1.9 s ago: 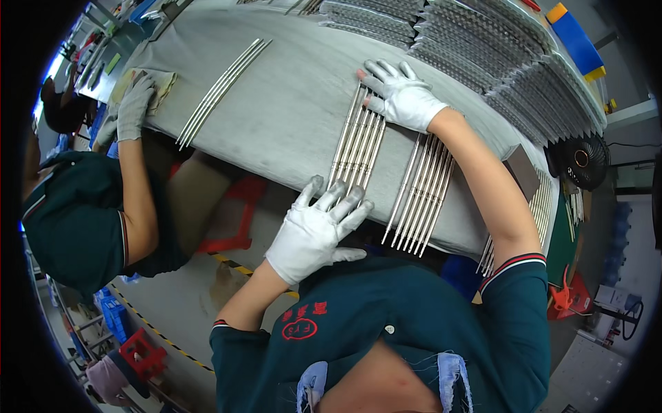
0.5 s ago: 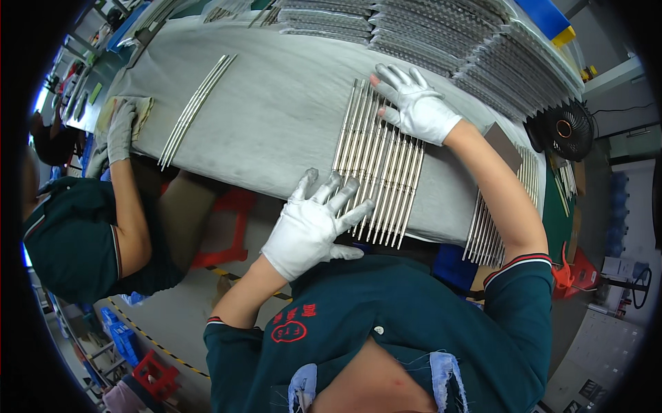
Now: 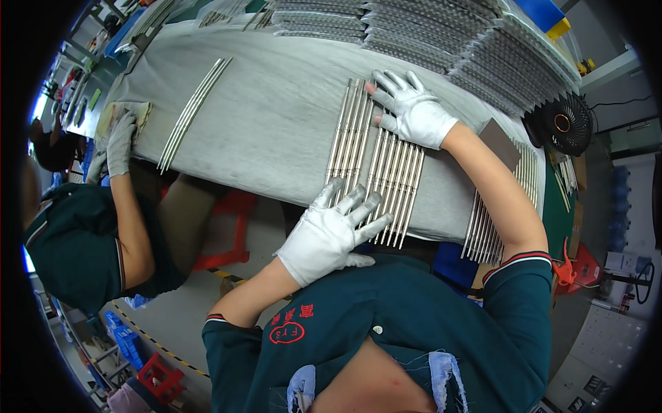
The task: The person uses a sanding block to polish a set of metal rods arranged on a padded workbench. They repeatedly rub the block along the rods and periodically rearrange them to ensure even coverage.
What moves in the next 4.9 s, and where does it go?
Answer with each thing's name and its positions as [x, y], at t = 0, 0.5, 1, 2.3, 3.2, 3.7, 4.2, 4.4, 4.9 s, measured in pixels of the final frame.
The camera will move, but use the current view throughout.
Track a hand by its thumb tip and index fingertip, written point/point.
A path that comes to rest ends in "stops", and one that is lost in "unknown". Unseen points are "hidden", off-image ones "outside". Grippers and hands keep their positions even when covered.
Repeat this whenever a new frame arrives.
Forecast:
brown sanding block: [500, 146] [500, 146] [477, 136] [360, 157] [510, 166] stops
left hand: [371, 263]/[389, 215] [352, 230]/[363, 202] [357, 225]/[362, 202] [374, 245]/[374, 214] [361, 250]/[368, 207] [348, 252]/[353, 198] [346, 243]/[350, 182] [348, 243]/[355, 185] [385, 257]/[415, 233]
right hand: [374, 120]/[367, 85] [475, 139]/[487, 98] [484, 165]/[482, 119] [393, 188]/[363, 163] [440, 189]/[435, 138] [371, 156]/[355, 117] [365, 70]/[359, 53] [333, 105]/[324, 72] [362, 122]/[348, 94]

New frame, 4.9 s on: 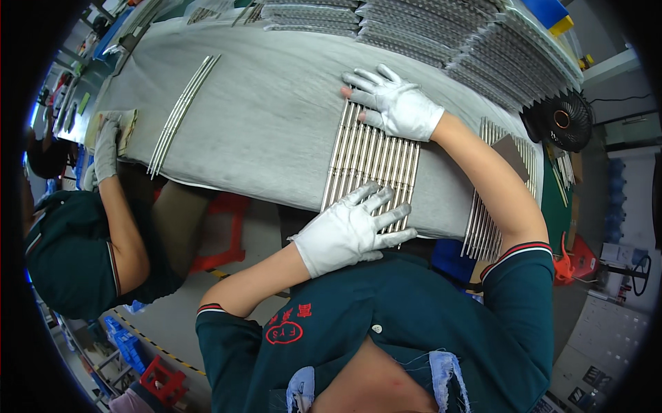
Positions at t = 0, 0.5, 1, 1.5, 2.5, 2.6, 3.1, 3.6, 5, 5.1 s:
brown sanding block: [509, 160] [509, 160] [509, 160] [509, 160] [509, 160] [509, 160] [506, 163] [506, 165] [432, 100] [415, 95]
set of shiny metal rods: [373, 161] [366, 162] [370, 166] [381, 162] [390, 161] [393, 161] [395, 163] [389, 161] [373, 156] [374, 157]
left hand: [384, 257]/[414, 233] [369, 251]/[399, 229] [371, 255]/[387, 218] [276, 206]/[283, 195] [328, 204]/[327, 218] [324, 198]/[322, 209] [394, 214]/[402, 165] [373, 213]/[378, 162] [402, 191]/[398, 129] [402, 190]/[398, 129]
right hand: [358, 118]/[342, 89] [340, 113]/[329, 85] [358, 121]/[344, 88] [364, 167]/[345, 131] [370, 211]/[348, 172] [375, 212]/[355, 171] [494, 191]/[513, 154] [511, 183]/[529, 165] [452, 122]/[438, 81] [435, 117]/[417, 79]

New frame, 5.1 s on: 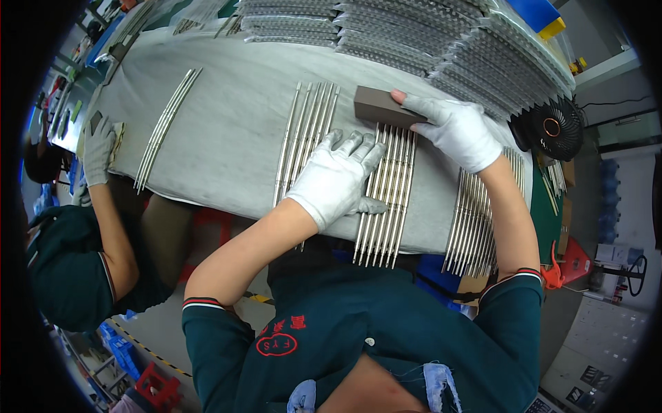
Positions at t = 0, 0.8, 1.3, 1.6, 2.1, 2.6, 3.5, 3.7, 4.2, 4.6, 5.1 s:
brown sanding block: [390, 108] [394, 105] [451, 96] [495, 150] [522, 174] [519, 184] [524, 190] stops
set of shiny metal rods: [352, 171] [349, 173] [349, 174] [348, 173] [347, 172] [345, 172] [336, 170] [348, 172] [363, 176] [367, 174] [333, 167]
left hand: [381, 204]/[376, 142] [382, 205]/[374, 143] [377, 203]/[371, 141] [378, 212]/[375, 146] [372, 226]/[374, 161] [409, 251]/[425, 189] [377, 249]/[386, 182] [338, 208]/[332, 139] [371, 224]/[369, 160] [330, 241]/[316, 171] [294, 239]/[267, 180]
right hand: [414, 129]/[394, 91] [424, 121]/[404, 88] [473, 126]/[472, 82] [506, 177]/[517, 139] [526, 199]/[546, 171] [522, 210]/[543, 180] [489, 211]/[508, 173] [433, 234]/[437, 192] [409, 238]/[410, 189] [372, 234]/[353, 188] [305, 220]/[280, 178]

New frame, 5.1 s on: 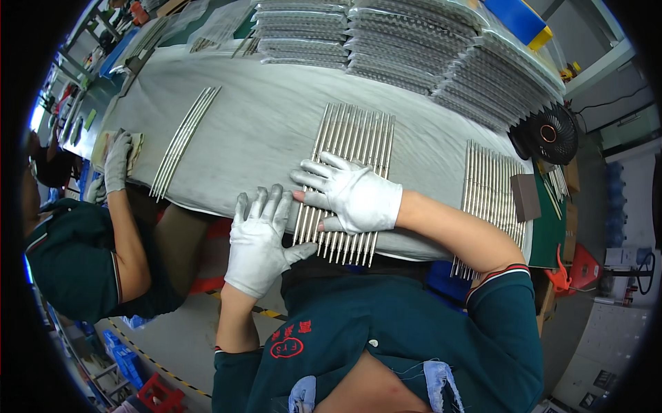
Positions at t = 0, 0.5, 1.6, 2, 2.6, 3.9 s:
set of shiny metal rods: [346, 181] [375, 186] [351, 190] [361, 206] [369, 192] [355, 180]
left hand: [310, 249]/[286, 192] [333, 266]/[321, 204] [330, 262]/[316, 203] [327, 266]/[307, 221] [374, 258]/[376, 269] [371, 216]/[365, 223]
right hand: [321, 230]/[297, 191] [376, 237]/[353, 204] [345, 133]/[326, 116] [365, 155]/[347, 122] [363, 253]/[325, 240] [370, 111]/[376, 120]

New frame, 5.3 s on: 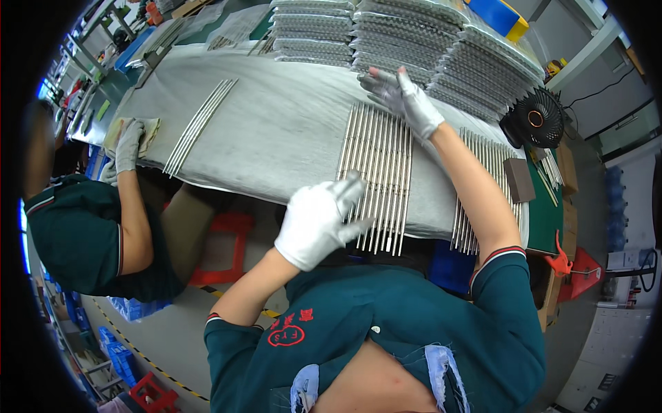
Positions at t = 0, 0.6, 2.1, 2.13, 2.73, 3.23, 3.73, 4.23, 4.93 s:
brown sanding block: [519, 180] [519, 180] [444, 163] [444, 162] [433, 142] [404, 148] [428, 149] [449, 152] [448, 158]
left hand: [368, 224]/[362, 180] [373, 266]/[387, 205] [383, 252]/[397, 213] [382, 253]/[397, 214] [392, 265]/[399, 225] [395, 265]/[404, 226] [393, 265]/[401, 226] [394, 268]/[404, 227] [389, 265]/[398, 224]
right hand: [398, 66]/[364, 72] [396, 49]/[366, 62] [453, 180]/[474, 149] [452, 180]/[472, 151] [449, 164]/[441, 123] [421, 166]/[405, 134] [444, 163]/[429, 130] [471, 171]/[461, 137] [467, 173]/[453, 138]

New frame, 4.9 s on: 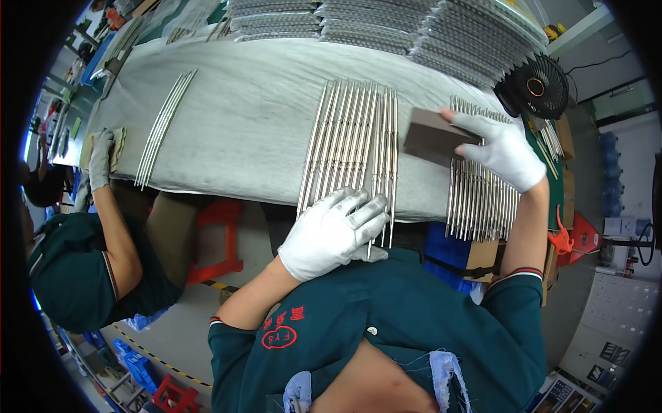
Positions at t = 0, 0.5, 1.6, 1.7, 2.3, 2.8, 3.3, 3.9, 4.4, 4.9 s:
brown sanding block: [440, 136] [499, 155] [497, 150] [495, 151] [495, 151] [495, 151] [495, 151] [491, 147] [345, 148] [331, 144]
left hand: [379, 257]/[385, 213] [370, 252]/[383, 207] [371, 247]/[381, 197] [370, 248]/[379, 196] [337, 208]/[314, 158] [340, 242]/[323, 174] [395, 250]/[407, 202] [306, 179]/[308, 151] [310, 171]/[314, 140] [310, 173]/[312, 142]
right hand: [461, 151]/[444, 112] [510, 170]/[518, 133] [488, 174]/[505, 132] [451, 191]/[458, 137] [381, 190]/[369, 133] [369, 155]/[362, 107] [370, 95]/[365, 79] [487, 170]/[496, 133] [366, 177]/[341, 153] [352, 171]/[324, 151]

